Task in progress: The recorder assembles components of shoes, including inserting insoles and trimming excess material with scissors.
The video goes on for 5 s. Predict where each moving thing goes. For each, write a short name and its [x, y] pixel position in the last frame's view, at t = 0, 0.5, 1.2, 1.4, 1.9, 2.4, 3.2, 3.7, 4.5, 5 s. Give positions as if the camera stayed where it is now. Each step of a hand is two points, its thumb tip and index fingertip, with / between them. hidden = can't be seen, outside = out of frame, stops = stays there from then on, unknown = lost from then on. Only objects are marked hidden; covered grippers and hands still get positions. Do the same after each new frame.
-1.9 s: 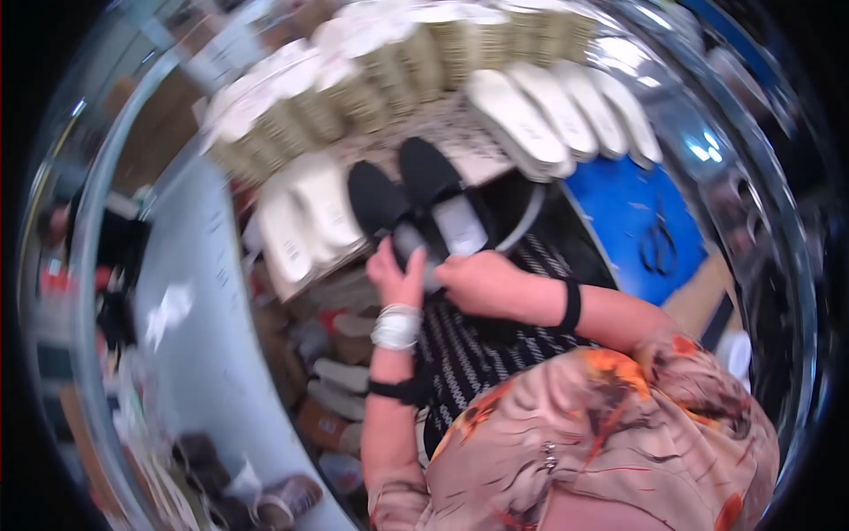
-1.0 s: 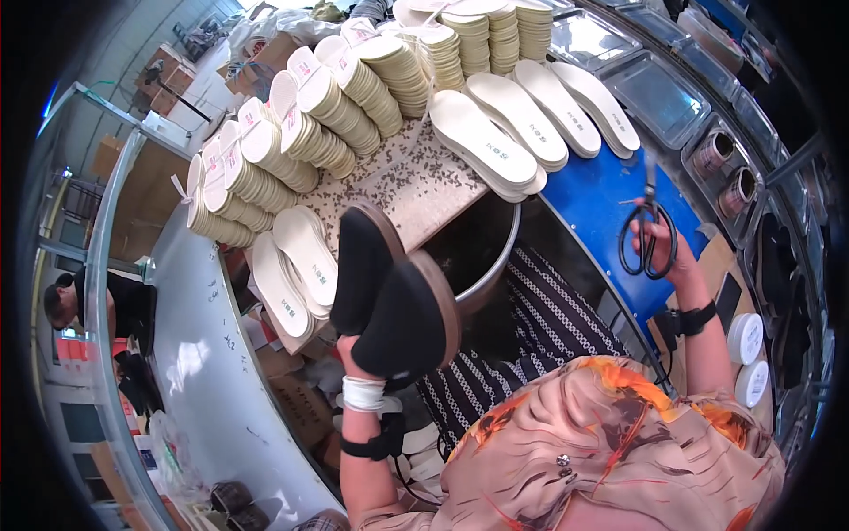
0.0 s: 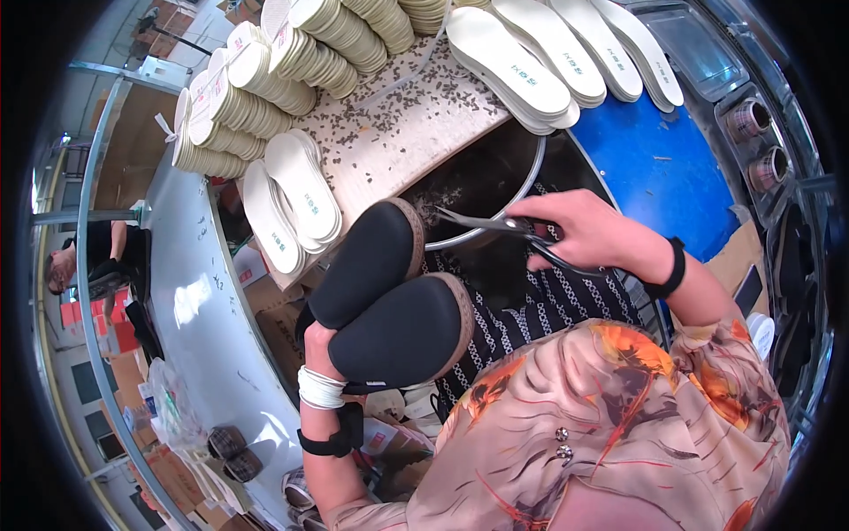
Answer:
black slip-on shoe: [367, 259] [367, 227] [356, 254] [353, 241] [383, 232] [401, 207] [349, 185] stops
black slip-on shoe: [401, 332] [405, 290] [304, 302] [315, 294] [339, 280] [343, 255] [405, 134] stops
black-handled scissors: [524, 230] [530, 244] [512, 247] [590, 234] [681, 201] stops
white insole: [645, 50] [645, 50] [645, 50] [645, 50] [645, 50] [645, 50] [631, 45] [632, 40] [691, 47] [714, 13]
white insole: [600, 42] [600, 42] [600, 42] [600, 42] [600, 42] [600, 42] [600, 42] [593, 22] [579, 20] outside
left hand: [360, 330]/[359, 307] [364, 297]/[367, 287] [380, 297]/[378, 279] [389, 324]/[387, 306] [388, 280]/[386, 262] [365, 279]/[366, 264] [591, 116]/[571, 92] [627, 94]/[609, 68] [611, 76]/[609, 66] outside
right hand: [534, 265]/[518, 216] [535, 283]/[526, 233] [526, 280]/[521, 243] [575, 248]/[579, 216] [683, 201]/[695, 177] [513, 260]/[491, 236] [659, 108]/[656, 80] [664, 99]/[656, 86] [720, 69]/[710, 59] [708, 66]/[703, 44]

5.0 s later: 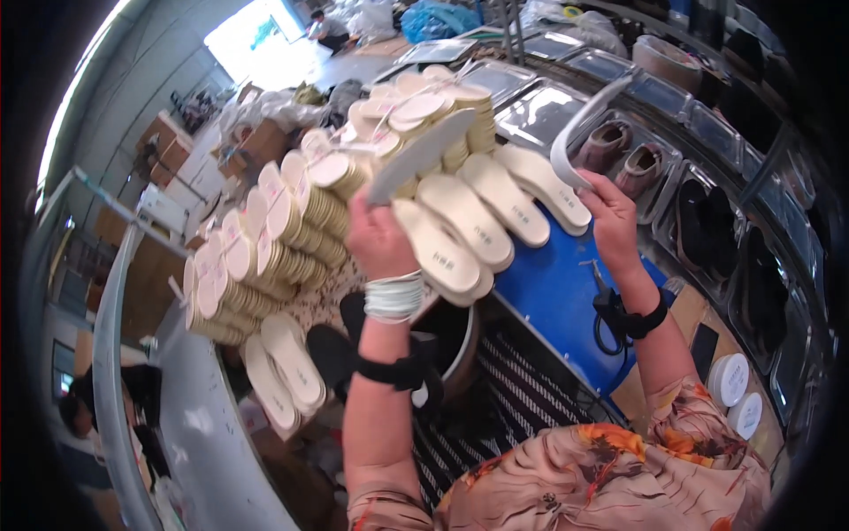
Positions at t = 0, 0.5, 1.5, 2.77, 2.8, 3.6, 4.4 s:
black slip-on shoe: [332, 358] [332, 358] [341, 365] [331, 360] [337, 356] [140, 365] hidden
black slip-on shoe: [356, 315] [356, 315] [377, 343] [356, 351] [361, 352] [167, 343] hidden
white insole: [578, 130] [357, 386] [383, 382] [363, 395] [364, 393] hidden hidden
white insole: [418, 157] [353, 407] [370, 400] hidden hidden hidden hidden
pink plaid shoe: [604, 146] [604, 146] [604, 146] [604, 146] [604, 146] [604, 146] [558, 107]
pink plaid shoe: [641, 170] [641, 170] [641, 170] [641, 170] [641, 170] [641, 170] [576, 125]
left hand: [377, 208]/[378, 187] [401, 436]/[369, 421] [386, 418]/[379, 412] [383, 362]/[375, 371] [380, 364]/[374, 368] [165, 337]/[167, 332] [402, 395]/[404, 389]
right hand: [579, 193]/[572, 173] [433, 416]/[411, 381] [417, 388]/[421, 381] [412, 386]/[404, 373] [416, 388]/[408, 376] [472, 298]/[467, 289] [564, 105]/[569, 113]

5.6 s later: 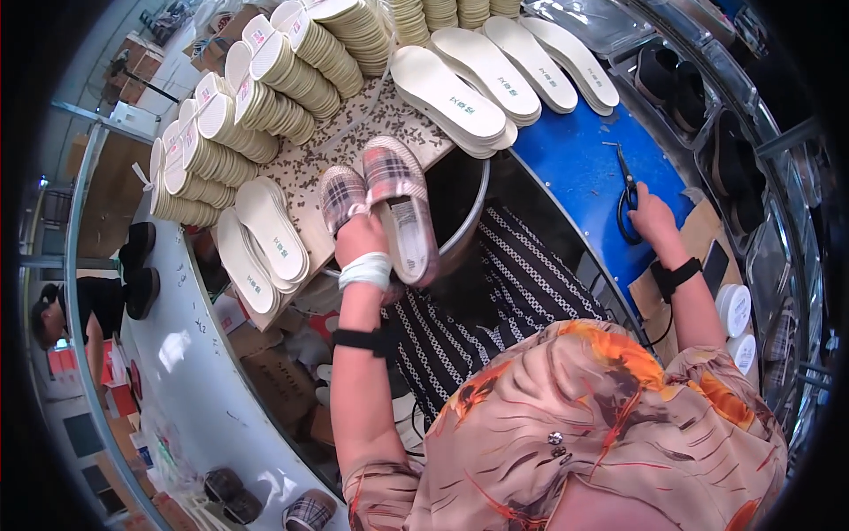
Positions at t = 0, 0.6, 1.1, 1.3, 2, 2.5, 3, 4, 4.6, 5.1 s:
black-handled scissors: [629, 196] [605, 170] [430, 245] [447, 238] [463, 275] [451, 281] [439, 294] [421, 181] [445, 173] [474, 187]
pink plaid shoe: [344, 199] [349, 243] [340, 287] [352, 285] [324, 288] [341, 279] [360, 263] [347, 248] stops
pink plaid shoe: [401, 207] [301, 302] [344, 363] [361, 355] [288, 339] [308, 335] [327, 310] [404, 212] [427, 200] [428, 194]
left hand: [381, 212]/[365, 228] [308, 317]/[322, 298] [343, 356]/[346, 338] [350, 352]/[351, 333] [340, 329]/[336, 309] [369, 339]/[381, 309] [331, 322]/[360, 289] [345, 244]/[343, 236] [406, 223]/[402, 221] [407, 214]/[409, 218]
right hand: [639, 214]/[640, 190] [601, 171]/[575, 154] [448, 279]/[422, 227] [472, 268]/[445, 231] [484, 305]/[464, 262] [476, 303]/[453, 263] [469, 313]/[436, 272] [429, 186]/[428, 165] [450, 177]/[450, 162] [499, 186]/[483, 171]

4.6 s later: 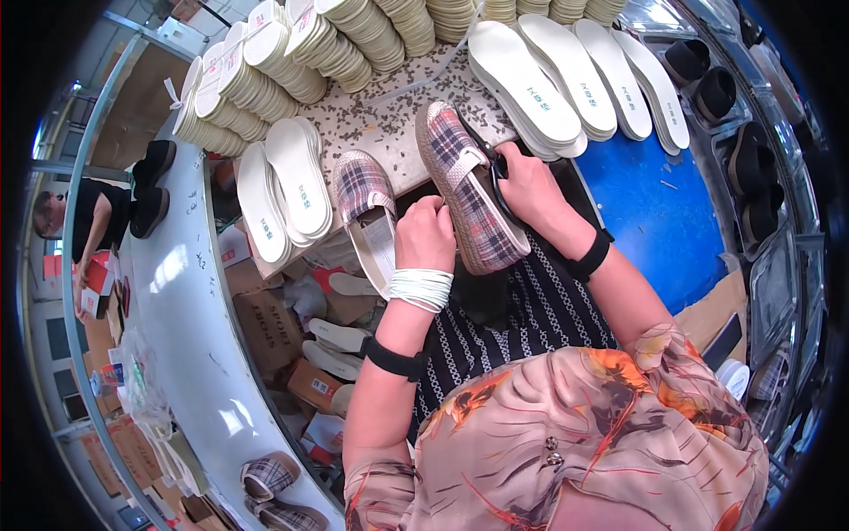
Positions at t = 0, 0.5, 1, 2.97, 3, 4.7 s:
black-handled scissors: [496, 165] [529, 191] [513, 193] [388, 351] [391, 349] [674, 25]
pink plaid shoe: [369, 219] [369, 219] [369, 219] outside outside hidden
pink plaid shoe: [470, 189] [472, 182] [472, 182] outside [314, 529] hidden
left hand: [442, 207]/[438, 204] [446, 198]/[446, 202] [452, 201]/[449, 205] outside outside [319, 291]/[317, 268]
right hand: [499, 170]/[502, 154] [553, 198]/[541, 177] [535, 199]/[529, 180] [396, 378]/[371, 337] [397, 379]/[373, 339] [679, 41]/[691, 25]

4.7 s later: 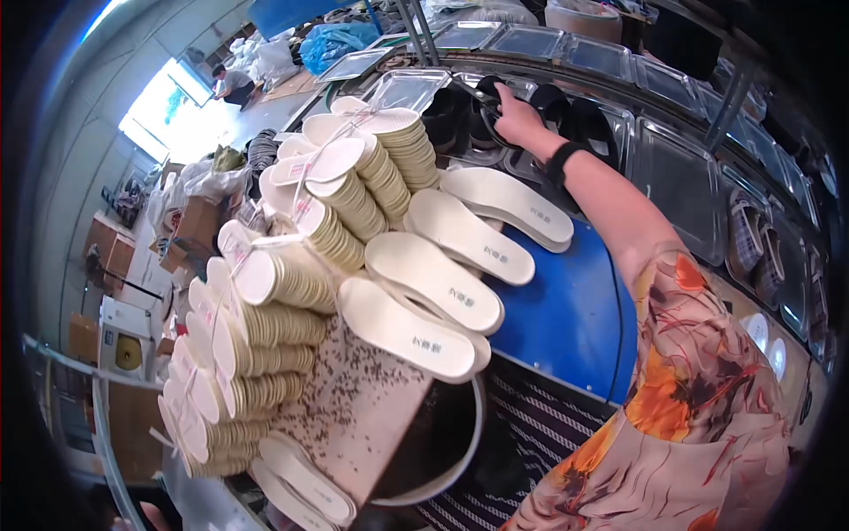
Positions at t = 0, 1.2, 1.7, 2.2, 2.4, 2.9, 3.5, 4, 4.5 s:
black-handled scissors: [486, 104] outside outside [510, 530] [512, 517] [484, 509] [508, 530] [474, 501] [460, 518]
black slip-on shoe: [488, 117] [364, 517] [380, 484] [380, 486] [380, 486] [380, 486] [350, 468] [390, 509] [407, 519]
black slip-on shoe: [447, 119] [389, 417] [402, 437] [402, 437] [402, 437] [402, 437] [402, 437] outside outside
left hand: outside [382, 502]/[407, 478] [376, 495]/[382, 483] [444, 498]/[441, 491] [454, 508]/[461, 502] [462, 518]/[467, 510] [394, 465]/[390, 477] outside outside
right hand: [501, 117]/[497, 85] [435, 512]/[383, 512] [445, 497]/[411, 472] [533, 500]/[509, 484] [529, 495]/[517, 479] [500, 491]/[495, 474] [545, 505]/[521, 494] [502, 481]/[470, 448] [495, 492]/[469, 466]

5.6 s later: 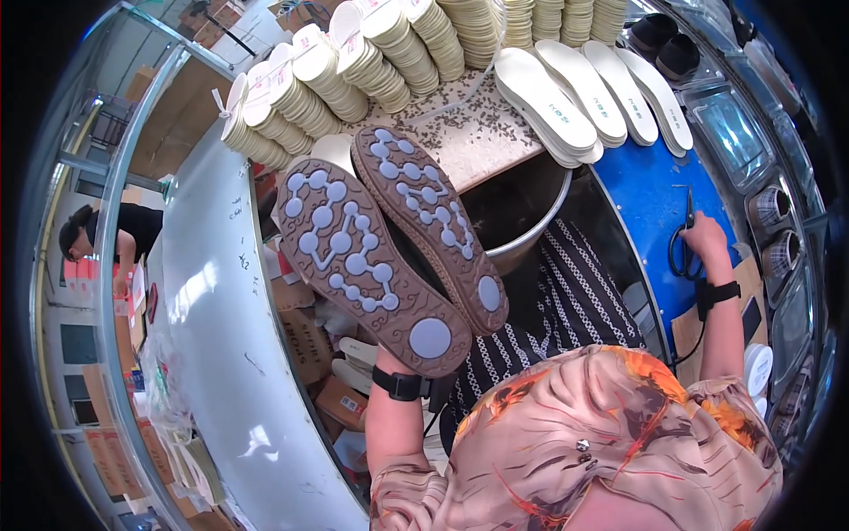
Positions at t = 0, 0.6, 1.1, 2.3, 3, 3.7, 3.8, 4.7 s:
black slip-on shoe: [431, 226] [434, 188] [415, 177] [415, 177] [415, 177] [415, 177] [415, 177] [428, 203]
black slip-on shoe: [371, 265] [506, 181] [490, 139] [490, 139] [490, 139] [490, 139] [490, 139] [497, 182]
white insole: [545, 98] [545, 98] [537, 92] [543, 96] [431, 206] [431, 272] [429, 269] hidden
white insole: [584, 89] [584, 89] [577, 84] [579, 82] [494, 192] [545, 228] [526, 232] [503, 229]
left hand: [398, 297]/[414, 278] [473, 216]/[452, 202] [580, 155]/[551, 120] [573, 147]/[567, 131] [463, 292]/[448, 264] [442, 256]/[438, 269] [442, 251]/[433, 263] [436, 237]/[425, 213]
right hand: [684, 230]/[695, 219] [522, 225]/[522, 188] [608, 135]/[603, 125] [611, 111]/[605, 110] [518, 269]/[509, 233] [527, 249]/[522, 233] [513, 245]/[507, 229] [499, 213]/[497, 209]

